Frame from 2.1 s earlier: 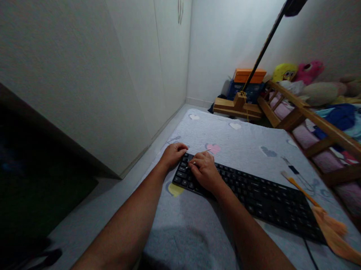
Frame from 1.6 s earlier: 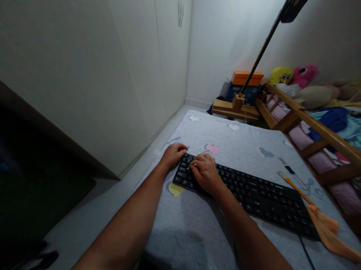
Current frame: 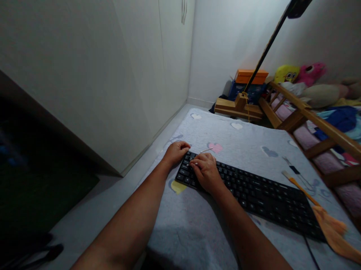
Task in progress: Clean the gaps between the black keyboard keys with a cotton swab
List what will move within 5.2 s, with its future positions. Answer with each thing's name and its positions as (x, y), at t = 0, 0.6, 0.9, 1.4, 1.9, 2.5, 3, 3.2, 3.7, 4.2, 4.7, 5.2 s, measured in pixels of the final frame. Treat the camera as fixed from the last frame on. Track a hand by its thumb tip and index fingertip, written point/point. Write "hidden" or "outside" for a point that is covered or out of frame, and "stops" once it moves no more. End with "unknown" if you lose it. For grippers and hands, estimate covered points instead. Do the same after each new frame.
right hand: (192, 164)/(188, 166) (186, 165)/(182, 165) (185, 165)/(181, 167) (185, 165)/(181, 167) (186, 167)/(184, 170) (192, 168)/(189, 171) (189, 167)/(186, 171) (186, 168)/(183, 170) (185, 165)/(181, 167) (185, 167)/(181, 171) (187, 164)/(183, 166) (192, 164)/(188, 167)

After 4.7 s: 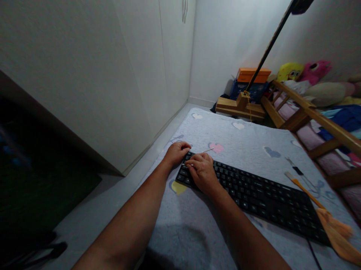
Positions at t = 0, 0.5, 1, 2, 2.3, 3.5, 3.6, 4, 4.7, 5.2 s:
white cotton swab: (190, 165) (196, 165) (196, 168) (200, 167) (203, 168) (201, 167) (202, 168) (201, 170) stops
right hand: (188, 165)/(183, 166) (193, 164)/(189, 168) (195, 168)/(191, 172) (199, 166)/(195, 169) (201, 168)/(197, 171) (200, 166)/(196, 169) (201, 167)/(197, 170) (200, 169)/(196, 174) stops

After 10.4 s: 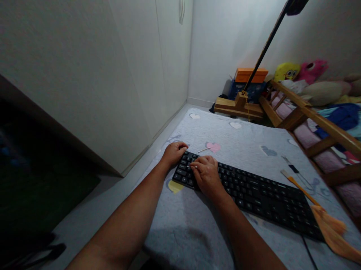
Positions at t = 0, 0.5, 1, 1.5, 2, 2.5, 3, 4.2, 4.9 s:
white cotton swab: (194, 167) (198, 167) (197, 168) (201, 166) (202, 169) (203, 171) (202, 171) (200, 173) (199, 174)
right hand: (192, 166)/(188, 167) (197, 166)/(193, 170) (195, 169)/(193, 174) (199, 166)/(196, 170) (200, 168)/(197, 171) (201, 170)/(198, 173) (201, 170)/(198, 175) (198, 172)/(196, 176) (198, 172)/(195, 176)

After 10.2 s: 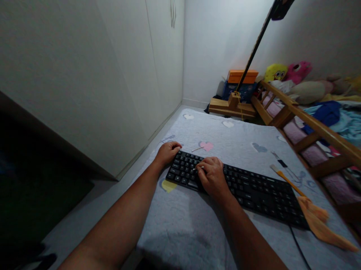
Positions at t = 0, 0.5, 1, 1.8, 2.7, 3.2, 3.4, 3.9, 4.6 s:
white cotton swab: (200, 167) (196, 168) (200, 167) (200, 173) (199, 172) (197, 173) (196, 174) (200, 172) (196, 173)

